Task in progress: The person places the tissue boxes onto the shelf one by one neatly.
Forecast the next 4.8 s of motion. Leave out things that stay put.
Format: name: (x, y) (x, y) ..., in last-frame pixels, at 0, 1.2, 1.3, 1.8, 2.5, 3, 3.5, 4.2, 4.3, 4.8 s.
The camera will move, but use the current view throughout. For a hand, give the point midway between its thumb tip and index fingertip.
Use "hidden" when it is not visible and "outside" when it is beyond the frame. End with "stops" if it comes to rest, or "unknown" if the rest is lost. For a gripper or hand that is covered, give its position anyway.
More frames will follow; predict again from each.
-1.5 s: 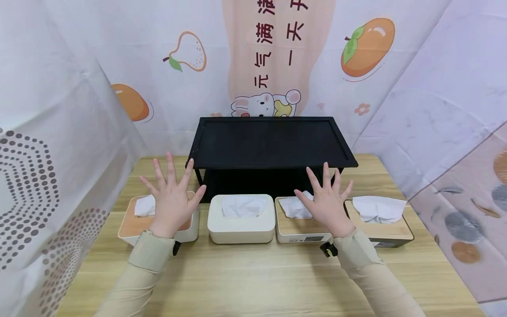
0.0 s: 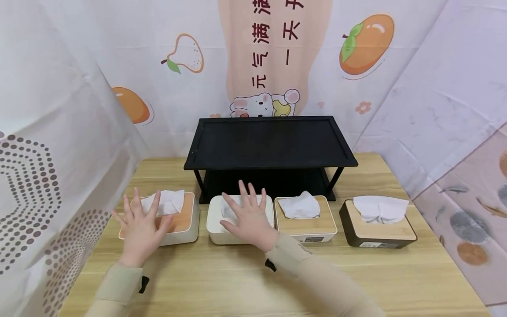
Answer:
white tissue box with orange wooden lid: (162, 218) (162, 218) (162, 218) (160, 221) (152, 208) (152, 195) (165, 181) (209, 166) (212, 164) (221, 153)
left hand: (160, 204) (141, 225) (142, 226) (141, 228) (130, 221) (130, 211) (144, 194) (183, 180) (187, 177) (197, 158)
right hand: (219, 209) (176, 225) (176, 225) (175, 225) (169, 217) (174, 206) (190, 194) (231, 180) (235, 177) (240, 160)

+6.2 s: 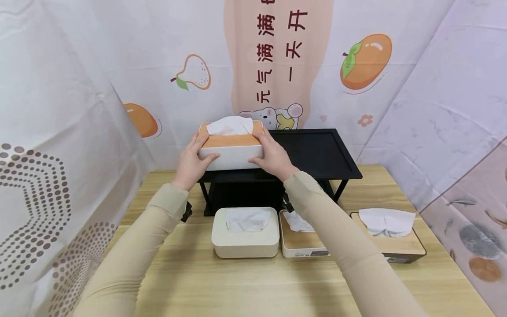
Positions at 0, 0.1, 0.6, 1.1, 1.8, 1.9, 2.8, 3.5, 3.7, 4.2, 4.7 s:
left hand: (210, 144) (210, 143) (212, 140) (208, 144) (204, 164) (207, 172) (220, 221) (225, 239) stops
right hand: (248, 147) (248, 146) (249, 142) (251, 144) (257, 167) (258, 173) (263, 224) (261, 239) stops

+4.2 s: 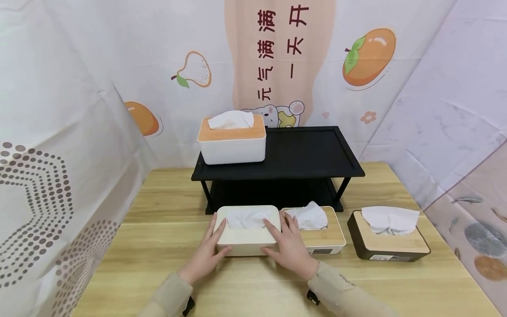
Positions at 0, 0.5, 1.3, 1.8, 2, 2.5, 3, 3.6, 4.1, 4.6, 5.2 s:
cream tissue box: (248, 230) (247, 230) (246, 230) (245, 217) (250, 210) (275, 198) (304, 182) (314, 167) (314, 159) (314, 155) (312, 146)
left hand: (226, 235) (227, 237) (225, 238) (224, 230) (228, 226) (251, 214) (280, 194) (292, 172) (294, 159) (293, 152) (295, 143)
right hand: (261, 237) (260, 237) (260, 238) (261, 228) (267, 223) (294, 211) (324, 197) (331, 178) (333, 165) (332, 158) (330, 146)

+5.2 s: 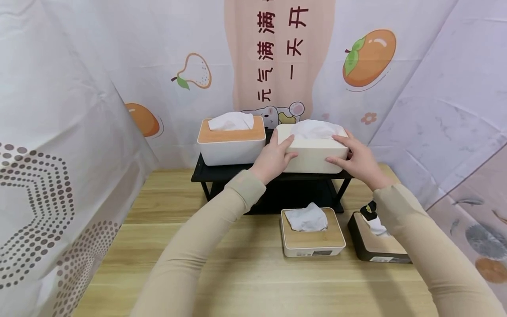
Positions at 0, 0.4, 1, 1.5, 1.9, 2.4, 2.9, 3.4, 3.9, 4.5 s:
left hand: (295, 144) (295, 141) (296, 138) (293, 149) (296, 171) (292, 199) (284, 218) (295, 234) (301, 239) (301, 239)
right hand: (330, 147) (330, 144) (330, 140) (334, 151) (330, 177) (328, 203) (332, 222) (325, 238) (322, 244) (322, 242)

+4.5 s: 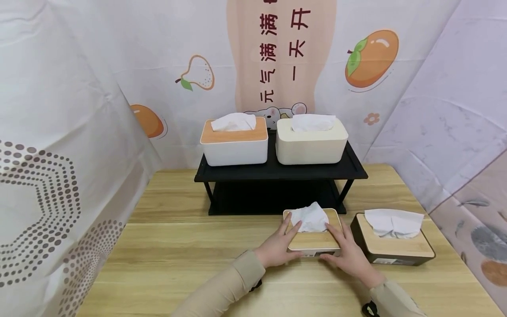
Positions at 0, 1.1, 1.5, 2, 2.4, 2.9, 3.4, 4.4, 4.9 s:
small white tissue box with bamboo lid: (314, 232) (296, 221) (267, 218) (247, 215) (243, 215) (240, 211) (242, 212) (240, 204) (240, 204)
left hand: (303, 240) (285, 231) (256, 228) (235, 224) (231, 224) (229, 220) (227, 219) (222, 216) (228, 232)
right hand: (324, 243) (308, 233) (281, 229) (259, 225) (254, 226) (253, 221) (253, 221) (258, 218) (248, 234)

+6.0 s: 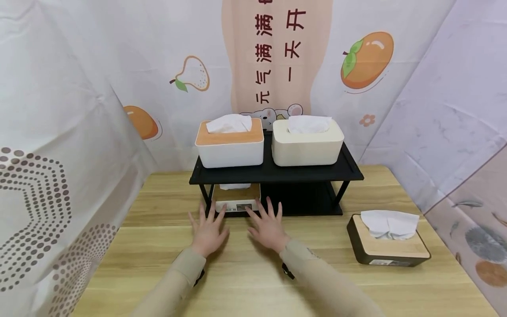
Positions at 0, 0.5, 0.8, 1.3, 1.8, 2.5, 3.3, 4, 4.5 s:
dark brown tissue box with bamboo lid: (389, 239) (389, 239) (389, 239) (389, 239) (389, 239) (389, 239) (389, 239) (387, 240) (368, 237)
right hand: (245, 220) (245, 216) (245, 216) (253, 217) (268, 217) (345, 210) (413, 231) (410, 238) (389, 236)

